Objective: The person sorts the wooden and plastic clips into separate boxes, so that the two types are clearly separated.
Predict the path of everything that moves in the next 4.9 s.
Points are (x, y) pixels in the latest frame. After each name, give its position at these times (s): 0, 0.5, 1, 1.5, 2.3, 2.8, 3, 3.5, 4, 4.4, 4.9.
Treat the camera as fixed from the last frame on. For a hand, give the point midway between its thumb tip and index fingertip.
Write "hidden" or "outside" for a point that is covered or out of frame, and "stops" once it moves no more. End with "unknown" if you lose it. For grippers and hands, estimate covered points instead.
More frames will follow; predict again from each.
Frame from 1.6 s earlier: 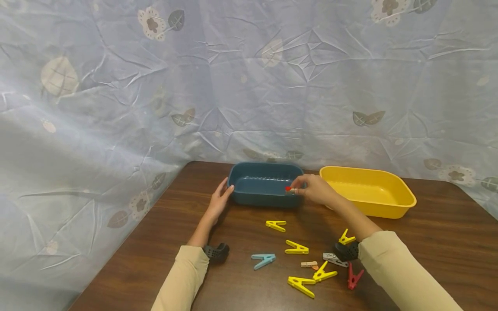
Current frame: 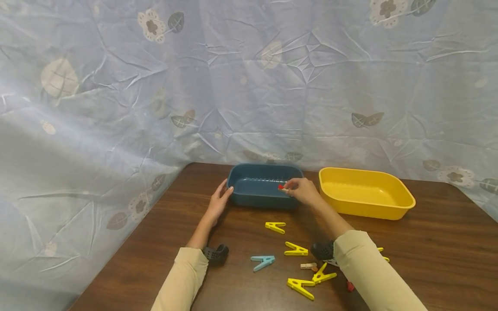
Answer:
small wooden clip: (308, 266) (308, 266) (308, 266) (308, 266) (308, 266) (308, 266) (308, 266) (308, 266) (308, 266) (308, 264) (304, 255)
right hand: (284, 190) (284, 190) (283, 191) (284, 190) (288, 204) (299, 245) (302, 254) (306, 265) (306, 265) (305, 264) (303, 254)

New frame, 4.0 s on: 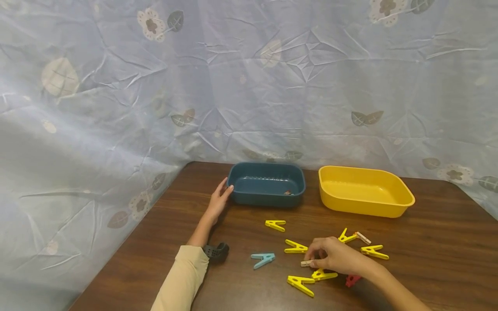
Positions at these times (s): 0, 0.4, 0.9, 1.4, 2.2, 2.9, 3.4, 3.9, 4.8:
small wooden clip: (308, 263) (308, 262) (304, 253) (301, 238) (296, 219) (292, 205) (291, 197) (290, 191) (285, 184)
right hand: (306, 263) (305, 261) (302, 252) (300, 238) (295, 219) (291, 205) (290, 198) (289, 190) (284, 186)

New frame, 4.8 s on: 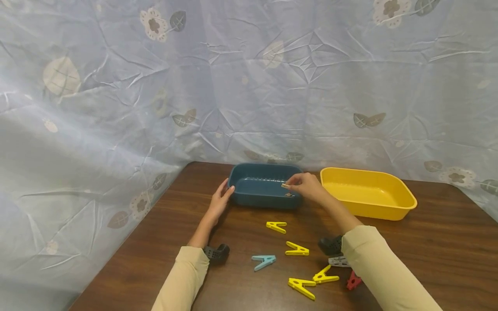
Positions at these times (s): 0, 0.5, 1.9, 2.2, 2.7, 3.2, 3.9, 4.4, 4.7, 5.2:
right hand: (285, 187) (286, 189) (286, 190) (286, 190) (288, 185) (312, 190) (354, 224) (361, 236) stops

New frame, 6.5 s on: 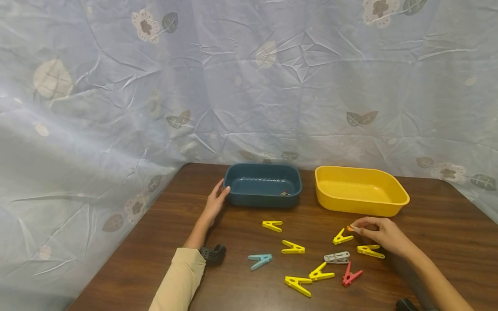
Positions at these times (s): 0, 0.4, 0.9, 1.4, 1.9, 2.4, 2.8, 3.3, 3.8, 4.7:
small wooden clip with orange decoration: (354, 229) (349, 225) (338, 215) (326, 208) (315, 203) (308, 198) (303, 193) (297, 188) (288, 186) (280, 188)
right hand: (353, 227) (347, 222) (336, 214) (324, 207) (314, 202) (306, 197) (302, 192) (295, 188) (287, 186) (281, 189)

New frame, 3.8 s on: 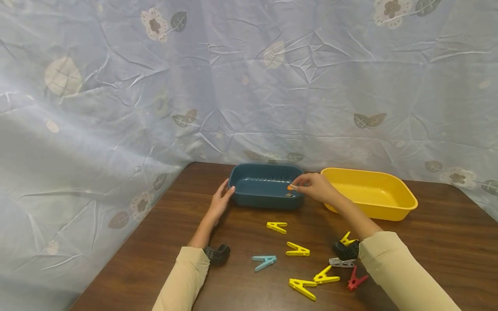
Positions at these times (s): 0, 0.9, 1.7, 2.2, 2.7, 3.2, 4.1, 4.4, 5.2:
right hand: (292, 187) (286, 190) (286, 190) (286, 190) (286, 190) (286, 190) (336, 184) (378, 190) (410, 205)

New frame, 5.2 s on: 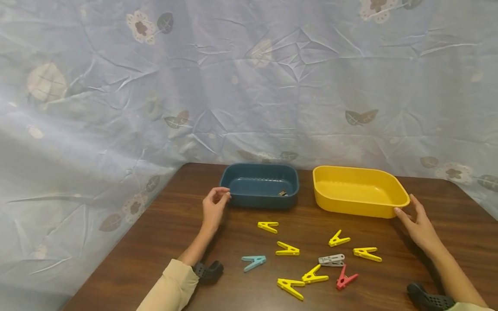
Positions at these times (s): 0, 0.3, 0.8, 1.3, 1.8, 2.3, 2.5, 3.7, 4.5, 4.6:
yellow plastic clip: (268, 226) (268, 226) (268, 226) (268, 227) (270, 223) (286, 213) (294, 199) (333, 181) (340, 190) (340, 189)
left hand: (230, 192) (255, 211) (263, 226) (266, 225) (268, 223) (284, 212) (292, 199) (331, 180) (338, 189) (338, 189)

